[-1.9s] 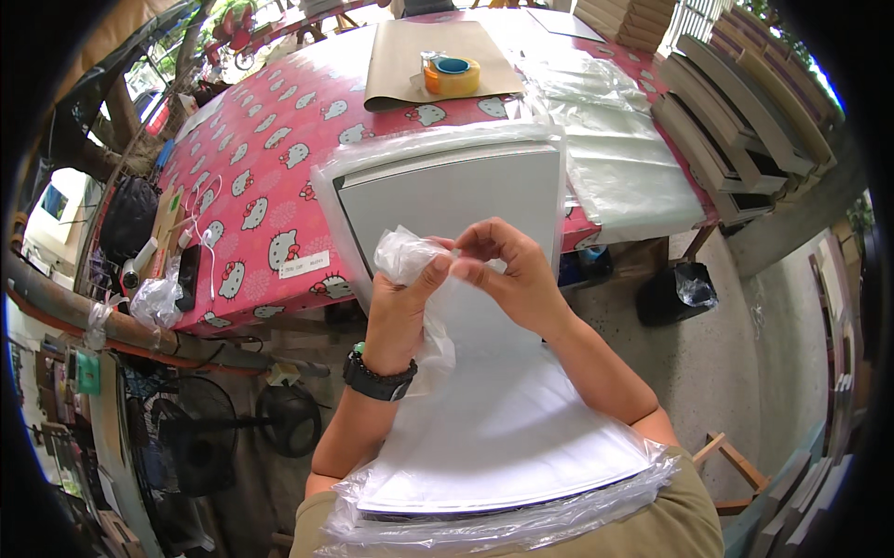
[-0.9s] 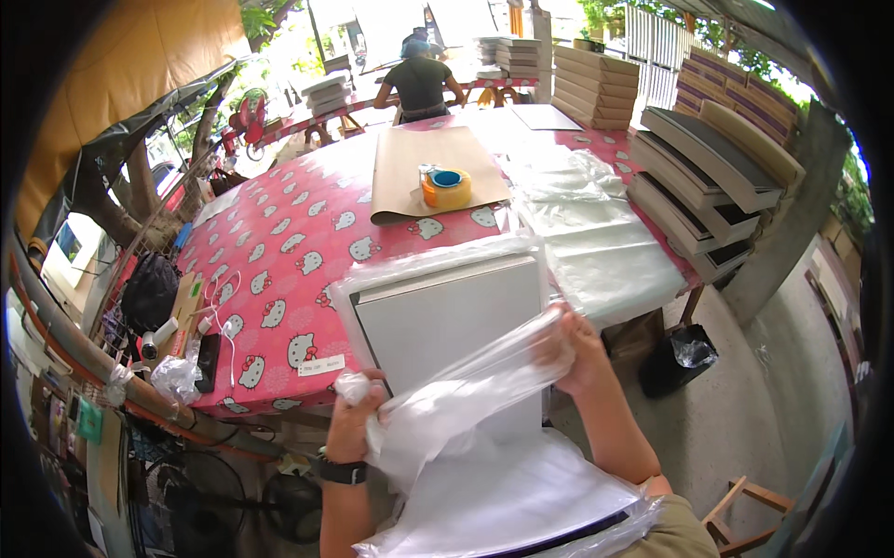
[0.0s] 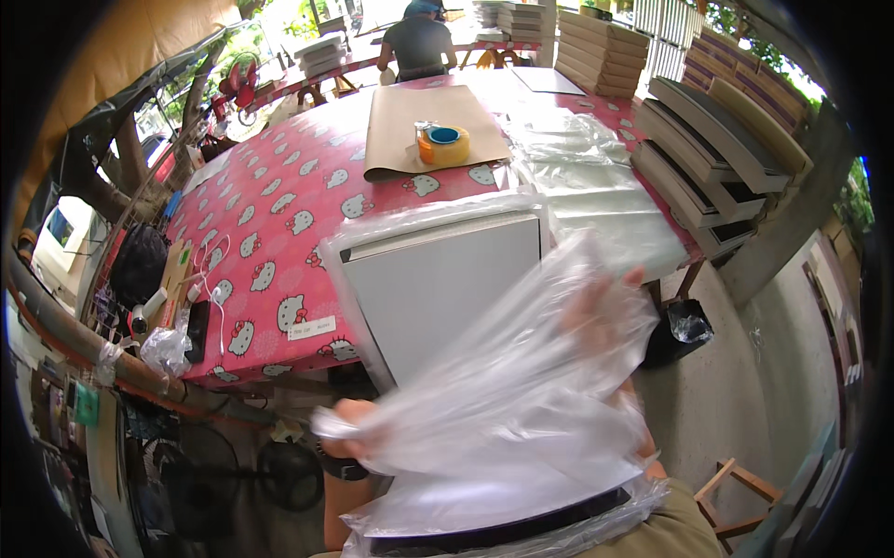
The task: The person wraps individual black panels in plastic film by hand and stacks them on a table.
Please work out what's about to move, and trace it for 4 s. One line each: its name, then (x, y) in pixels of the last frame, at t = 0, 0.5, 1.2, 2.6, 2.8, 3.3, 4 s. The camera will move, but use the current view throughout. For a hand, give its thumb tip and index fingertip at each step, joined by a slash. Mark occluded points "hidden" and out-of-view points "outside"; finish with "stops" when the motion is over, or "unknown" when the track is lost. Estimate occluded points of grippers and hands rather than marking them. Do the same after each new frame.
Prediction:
bunch of clear plastic sleeves: (482, 377) (429, 304) (341, 364) (433, 360) (439, 349) (441, 367) (441, 365)
black and white panel: (444, 300) (458, 323) (480, 403) (504, 483) stops
left hand: (347, 435)/(371, 428) (341, 281)/(333, 257) (349, 374)/(349, 372) (422, 299)/(429, 270) (442, 320)/(441, 293) (452, 335)/(448, 324) (448, 342)/(447, 345)
right hand: (607, 312)/(564, 323) (543, 245)/(534, 223) (555, 322)/(536, 313) (442, 362)/(448, 342) (460, 333)/(463, 328) (471, 329)/(473, 328) (469, 334)/(478, 337)

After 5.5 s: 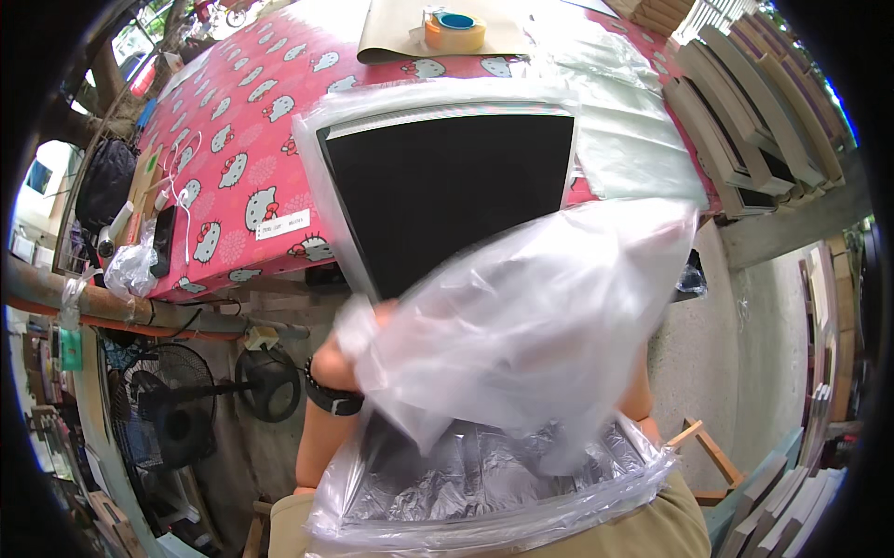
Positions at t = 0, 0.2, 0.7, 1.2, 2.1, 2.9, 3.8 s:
bunch of clear plastic sleeves: (510, 328) (415, 377) (420, 245) (342, 344) (298, 327) (426, 265) (443, 277)
black and white panel: (447, 195) (447, 195) (457, 233) (461, 253) (459, 285) (480, 409) (480, 409)
left hand: (309, 312)/(358, 326) (255, 305)/(289, 278) (332, 180)/(335, 133) (348, 277)/(354, 274) (250, 264)/(243, 254) (427, 213)/(437, 190) (448, 245)/(451, 231)
right hand: (607, 268)/(582, 252) (584, 403)/(546, 402) (583, 161)/(582, 131) (564, 244)/(553, 239) (586, 268)/(546, 269) (465, 221)/(468, 214) (472, 232)/(477, 241)

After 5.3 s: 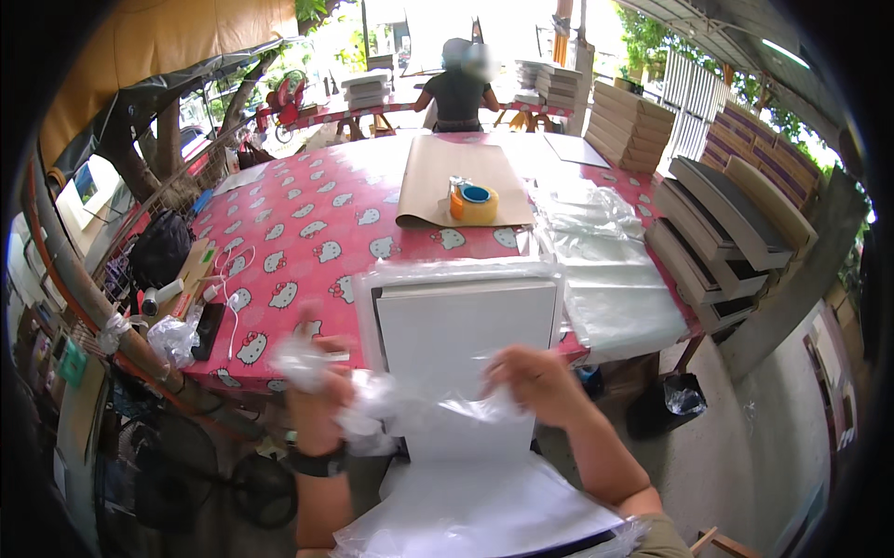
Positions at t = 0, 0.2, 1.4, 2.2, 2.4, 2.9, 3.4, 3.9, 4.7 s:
bunch of clear plastic sleeves: (391, 398) (395, 428) (429, 389) (352, 436) (337, 444) (366, 390) (456, 399) (451, 402) (446, 407)
black and white panel: (468, 349) (468, 349) (492, 388) (465, 515) (487, 515) stops
left hand: (335, 379)/(335, 348) (462, 445)/(464, 427) (353, 343)/(353, 339) (388, 446)/(380, 431) (297, 383)/(289, 367) (312, 321)/(332, 287) (456, 371)/(463, 363) (451, 370)/(453, 371) (321, 377)/(323, 371)
right hand: (513, 368)/(505, 363) (477, 395)/(477, 392) (573, 331)/(572, 335) (539, 432)/(540, 430) (564, 416)/(547, 407) (486, 457)/(484, 451) (474, 364)/(475, 370) (470, 374)/(473, 378) (651, 322)/(640, 326)

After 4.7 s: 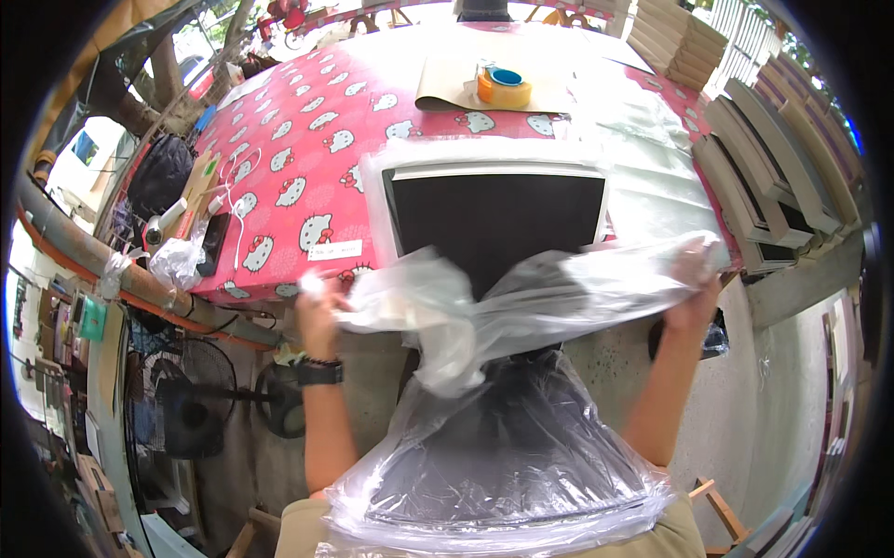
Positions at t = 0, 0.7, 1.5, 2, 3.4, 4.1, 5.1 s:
bunch of clear plastic sleeves: (468, 310) (485, 346) (510, 332) (461, 281) (394, 374) hidden (458, 307)
black and white panel: (496, 230) (496, 230) (496, 230) (499, 280) (488, 262) (477, 375) (532, 437)
left hand: (328, 277)/(330, 271) (369, 300)/(412, 300) (369, 296)/(394, 244) (400, 214)/(386, 169) (401, 328)/(402, 328) (416, 357)/(412, 346) (458, 250)/(439, 179)
right hand: (704, 242)/(692, 244) (624, 410)/(584, 372) (651, 268)/(638, 268) (613, 224)/(611, 206) (588, 315)/(582, 312) (609, 305)/(602, 291) (481, 298)/(482, 262)

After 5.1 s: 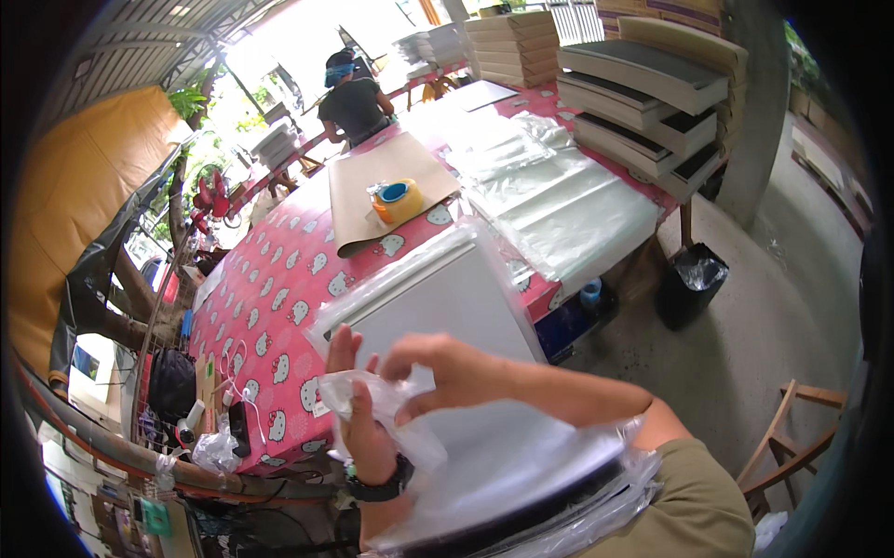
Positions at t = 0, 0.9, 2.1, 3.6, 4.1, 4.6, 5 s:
bunch of clear plastic sleeves: (388, 416) (419, 408) (442, 419) (454, 388) (421, 377) (373, 423) (407, 465)
black and white panel: (440, 328) (440, 328) (440, 328) (440, 328) (436, 367) (445, 386) (451, 361)
left hand: (360, 383)/(340, 337) (400, 373)/(396, 366) (387, 379)/(379, 367) (355, 434)/(369, 412) (349, 378)/(333, 348) (325, 397)/(325, 399) (381, 422)/(389, 422)
right hand: (402, 403)/(394, 378) (426, 352)/(433, 349) (420, 360)/(429, 354) (544, 285)/(521, 310) (509, 273)/(495, 252) (512, 295)/(512, 297) (540, 332)/(534, 332)

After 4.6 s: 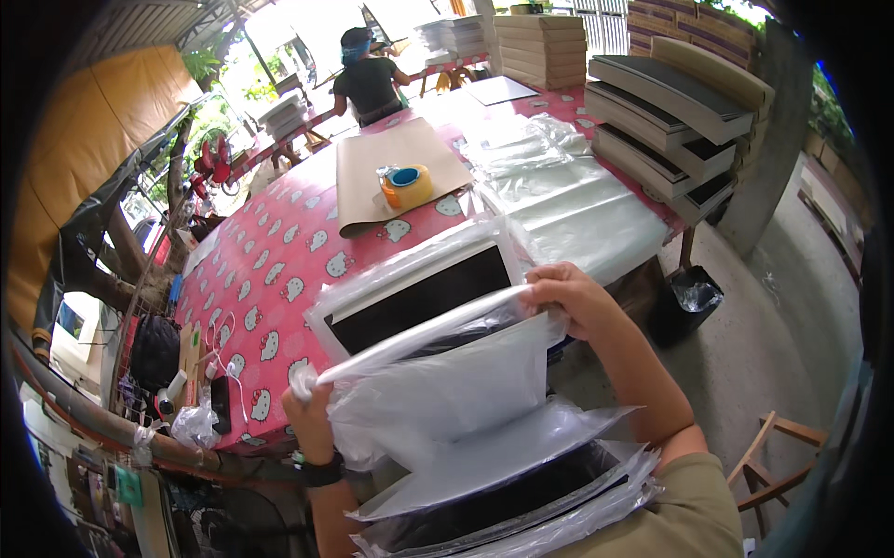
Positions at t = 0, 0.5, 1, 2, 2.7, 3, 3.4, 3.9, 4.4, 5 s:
bunch of clear plastic sleeves: (366, 416) (391, 458) (413, 445) (366, 421) (424, 384) (425, 398) (430, 395) (404, 416) (335, 413) (438, 430)
black and white panel: (447, 384) (446, 357) (510, 476) (494, 478) stops
left hand: (315, 384)/(314, 385) (368, 412)/(376, 413) (421, 449)/(423, 451) (342, 363)/(354, 314) (425, 353)/(426, 350) (405, 356)/(419, 359) (415, 369)/(428, 372) (355, 396)/(381, 385) (390, 395)/(376, 375) (310, 455)/(334, 439)
right hand: (523, 298)/(522, 299) (538, 336)/(533, 335) (548, 388)/(550, 390) (457, 378)/(457, 374) (443, 348)/(447, 351) (439, 347)/(448, 349) (450, 340)/(457, 343) (459, 376)/(458, 384) (430, 376)/(427, 372) (561, 364)/(537, 387)

